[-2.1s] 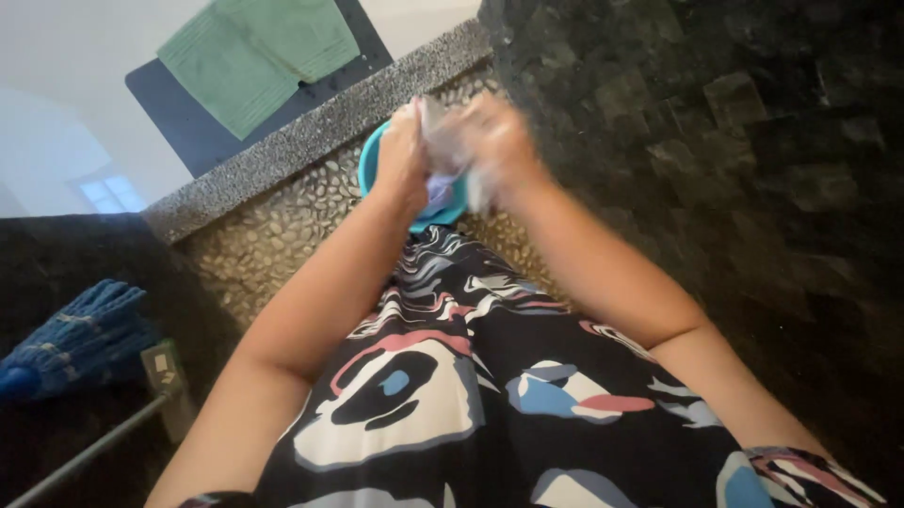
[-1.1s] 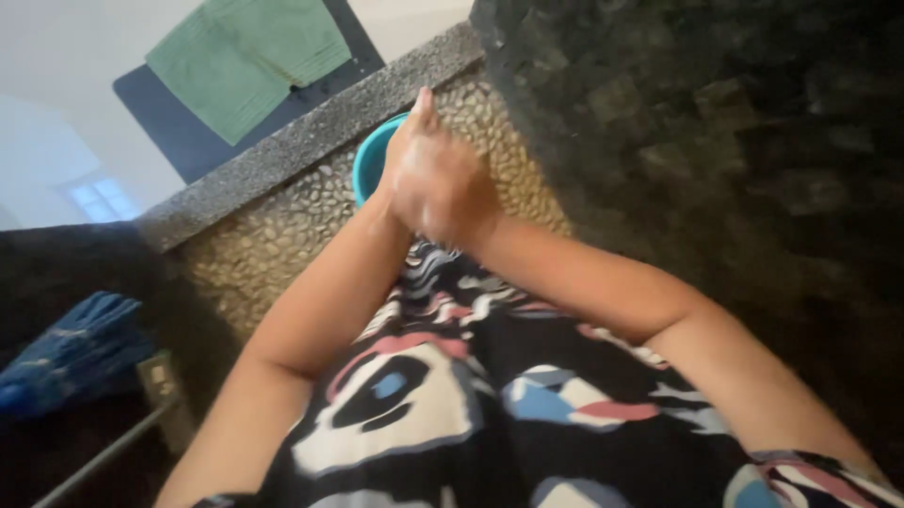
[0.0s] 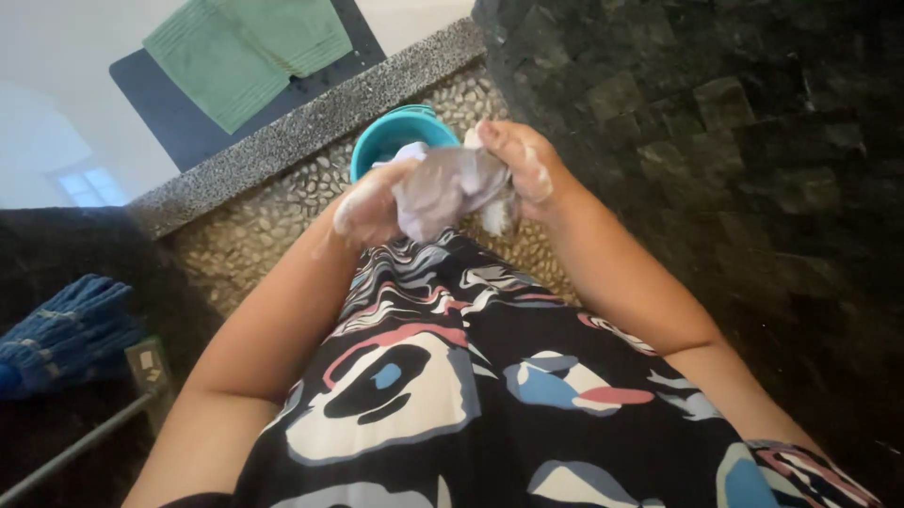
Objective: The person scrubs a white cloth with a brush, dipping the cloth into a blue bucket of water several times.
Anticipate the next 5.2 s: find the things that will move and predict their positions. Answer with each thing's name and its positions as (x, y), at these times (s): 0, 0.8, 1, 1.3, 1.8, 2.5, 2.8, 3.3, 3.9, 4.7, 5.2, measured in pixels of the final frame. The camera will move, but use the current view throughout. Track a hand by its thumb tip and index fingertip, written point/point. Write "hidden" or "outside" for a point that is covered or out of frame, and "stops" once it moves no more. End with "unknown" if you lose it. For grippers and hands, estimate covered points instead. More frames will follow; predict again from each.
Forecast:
white cloth: (446, 189) (465, 189) (465, 186) (439, 153) (427, 174) (458, 177) (483, 145) (477, 168) (465, 150) (484, 203) (431, 91)
scrub brush: (500, 209) (513, 205) (508, 189) (531, 195) (523, 200) (517, 180) (535, 175) (506, 203) (489, 211) (446, 130) (470, 119)
left hand: (427, 155)/(463, 174) (474, 182)/(481, 179) (459, 162)/(464, 177) (417, 133)/(448, 130) (433, 158)/(442, 159) (435, 165)/(426, 150) (483, 202)/(488, 185) (478, 149)/(486, 151) (450, 120)/(469, 115) (434, 94)/(474, 91) (431, 116)/(481, 106)
right hand: (486, 124)/(471, 153) (490, 126)/(482, 147) (504, 108)/(493, 133) (544, 155)/(529, 168) (541, 163)/(506, 172) (500, 180)/(498, 170) (520, 166)/(514, 163) (483, 215)/(483, 198) (468, 237)/(470, 191) (423, 163)/(443, 113) (428, 202)/(433, 155)

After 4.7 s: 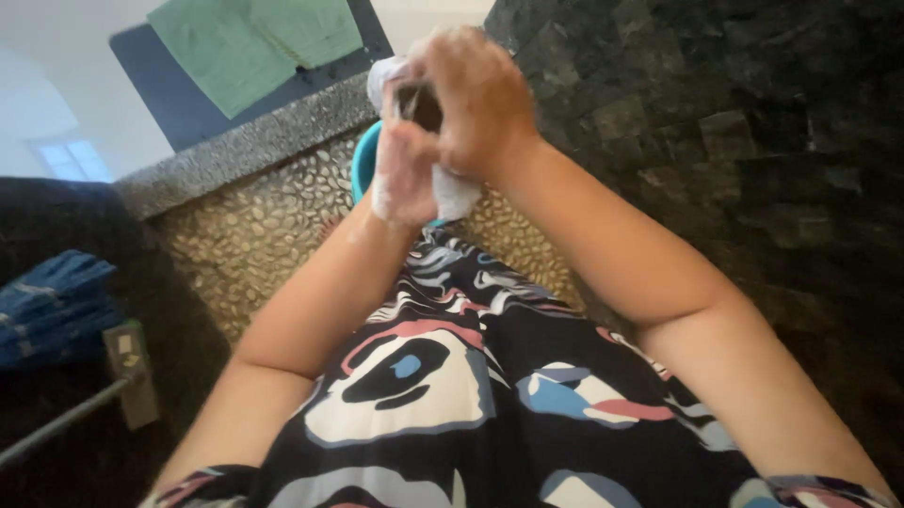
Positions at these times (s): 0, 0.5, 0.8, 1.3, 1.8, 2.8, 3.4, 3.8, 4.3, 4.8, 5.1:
white cloth: (452, 190) (409, 68) (454, 154) (452, 74) (437, 63) (397, 113) (409, 76) (429, 128) (431, 195) (423, 205) (419, 214)
scrub brush: (415, 104) (441, 96) (441, 77) (381, 220) (405, 172) (475, 249) (495, 200) (497, 126) (426, 112) (414, 114) (422, 127)
left hand: (410, 70)/(451, 73) (406, 95)/(459, 91) (376, 81)/(443, 95) (395, 58)/(472, 77) (402, 85)/(453, 113) (324, 75)/(404, 56) (344, 46)/(392, 35) (401, 76)/(427, 81) (415, 150)/(444, 112) (412, 131)/(438, 137) (415, 123)/(439, 142)
right hand: (388, 137)/(414, 87) (390, 179)/(400, 130) (414, 162)/(419, 113) (401, 136)/(417, 101) (416, 96)/(436, 83) (432, 219)/(421, 220) (529, 139)/(481, 178) (506, 97)/(491, 72) (392, 182)/(391, 109) (384, 176)/(383, 113) (387, 199)/(389, 133)

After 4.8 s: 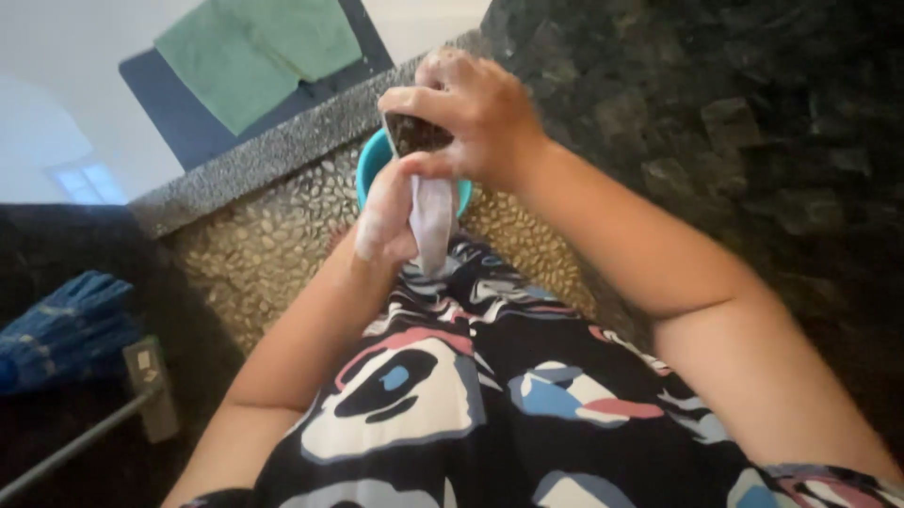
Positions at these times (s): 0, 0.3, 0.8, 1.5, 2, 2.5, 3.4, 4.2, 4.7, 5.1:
white cloth: (432, 219) (428, 228) (436, 206) (441, 204) (444, 203) (397, 159) (423, 167) (421, 176) (425, 128) (400, 118)
scrub brush: (415, 133) (423, 145) (474, 58) (396, 231) (432, 99) (551, 157) (482, 202) (462, 199) (402, 199) (470, 117)
left hand: (417, 148)/(443, 152) (418, 140)/(443, 157) (435, 145)/(448, 170) (414, 132)/(432, 139) (433, 127)/(455, 139) (357, 107)/(379, 115) (432, 188)/(444, 150) (428, 165)/(447, 157) (385, 69)/(451, 78) (369, 44)/(439, 57)
right hand: (390, 195)/(385, 134) (393, 217)/(390, 154) (456, 107)/(455, 47) (396, 305)/(374, 244) (396, 215)/(389, 152) (562, 118)/(537, 144) (460, 211)/(462, 191) (448, 212)/(419, 142) (400, 232)/(359, 168) (443, 125)/(470, 90)

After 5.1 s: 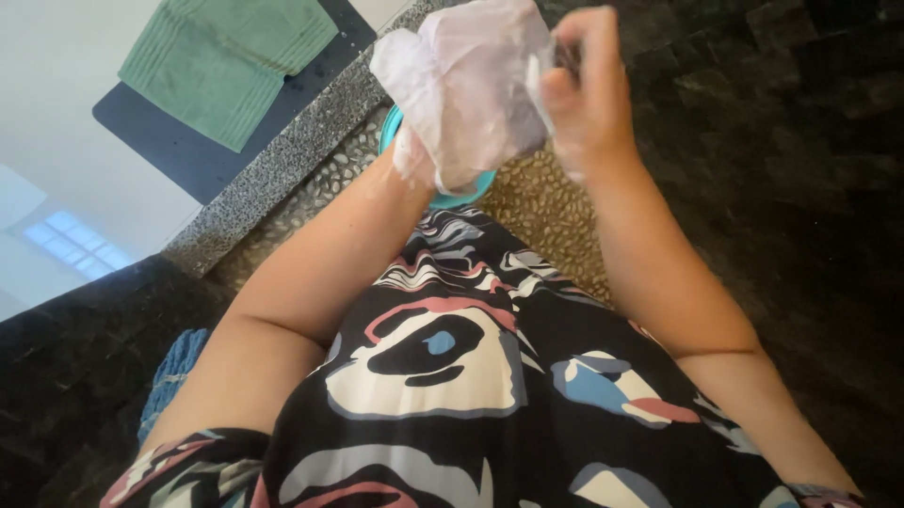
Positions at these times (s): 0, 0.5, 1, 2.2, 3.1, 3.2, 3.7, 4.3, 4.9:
white cloth: (466, 92) (484, 75) (480, 76) (512, 29) (452, 66) (446, 67) (450, 60) (449, 66) (474, 78)
scrub brush: (551, 82) (424, 200) (431, 187) (425, 33) (446, 161) (471, 212) (482, 204) (504, 176) (521, 54)
left hand: (427, 9)/(509, 14) (438, 10)/(513, 16) (432, 11)/(505, 23) (425, 8)/(472, 5) outside outside/(455, 17) outside/(457, 38) outside/(454, 17) (421, 25)/(500, 37)
right hand: (528, 96)/(543, 49) (413, 96)/(433, 55) (408, 130)/(424, 80) (423, 94)/(430, 39) (451, 196)/(441, 135) (475, 243)/(449, 194) (497, 243)/(470, 200) (499, 209)/(493, 153) (488, 94)/(511, 29)

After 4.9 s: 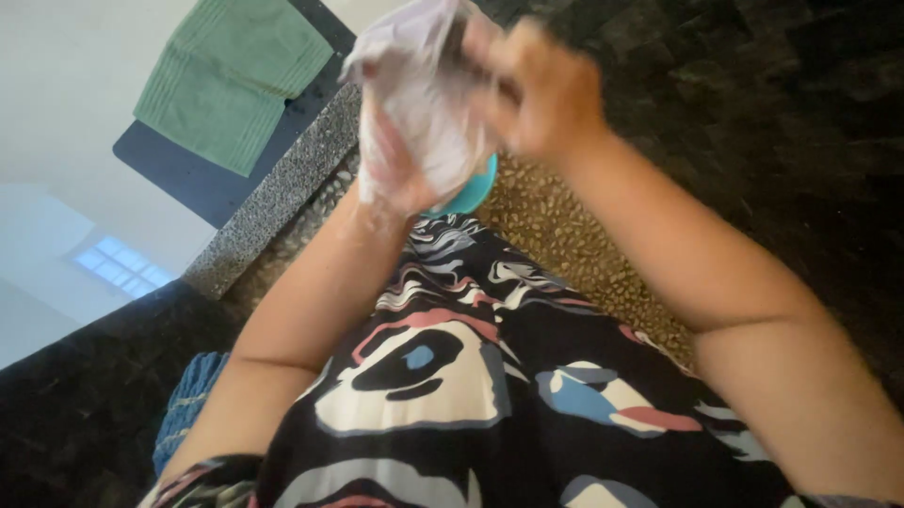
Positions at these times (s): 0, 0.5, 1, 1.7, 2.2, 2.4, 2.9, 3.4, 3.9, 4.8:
white cloth: (431, 96) (422, 61) (486, 111) (485, 112) (478, 154) (488, 136) (496, 132) (477, 153) (494, 139) (484, 162)
scrub brush: (477, 65) (433, 168) (542, 93) (546, 110) (516, 117) (554, 100) (560, 111) (544, 123) (551, 130) (523, 116)
left hand: (372, 54)/(450, 54) (318, 12)/outside (425, 63)/(504, 77) (488, 162)/(473, 144) (480, 143)/(476, 139) (482, 148)/(475, 141) (469, 118)/(469, 129) (423, 95)/(454, 112) (464, 123)/(478, 118) (465, 116)/(475, 124)
right hand: (453, 108)/(463, 43) (440, 207)/(433, 149) (520, 119)/(493, 109) (513, 116)/(493, 112) (494, 151)/(490, 109) (525, 126)/(519, 92) (535, 120)/(533, 99) (524, 135)/(522, 115) (533, 131)/(527, 120) (500, 144)/(497, 114)

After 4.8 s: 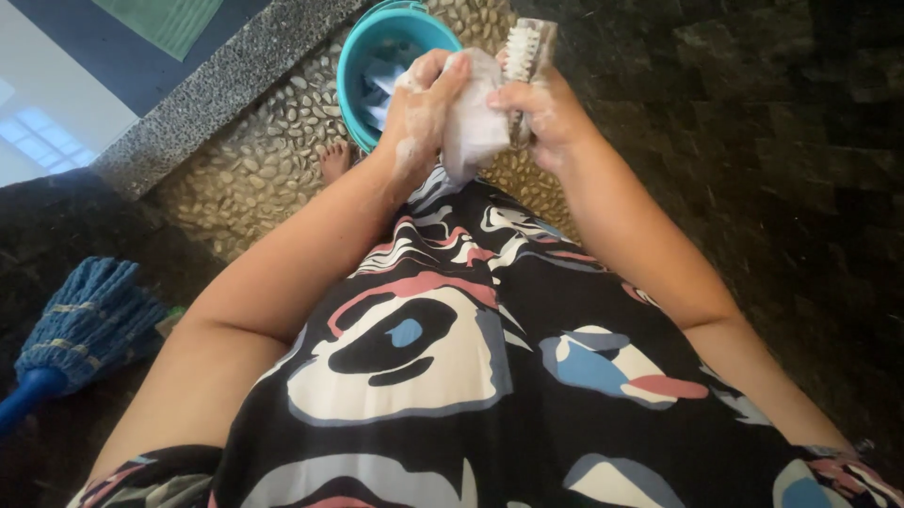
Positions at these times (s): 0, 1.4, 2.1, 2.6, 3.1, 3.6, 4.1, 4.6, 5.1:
white cloth: (475, 119) (466, 206) (483, 194) (474, 182) (468, 164) (468, 156) (468, 147) (453, 103) (480, 65)
scrub brush: (524, 71) (432, 182) (451, 141) (466, 110) (562, 16) (410, 221) (469, 164) (531, 103) (517, 74)
left hand: (461, 60)/(471, 72) (470, 68)/(490, 76) (464, 66)/(480, 84) (471, 78)/(486, 81) (457, 61)/(468, 79) (448, 37)/(490, 47) (437, 46)/(464, 77) (450, 43)/(439, 37) (494, 127)/(472, 51)
right hand: (495, 100)/(495, 64) (455, 86)/(476, 71) (456, 83)/(474, 70) (489, 71)/(500, 65) outside/(597, 4) (453, 93)/(473, 70) unknown

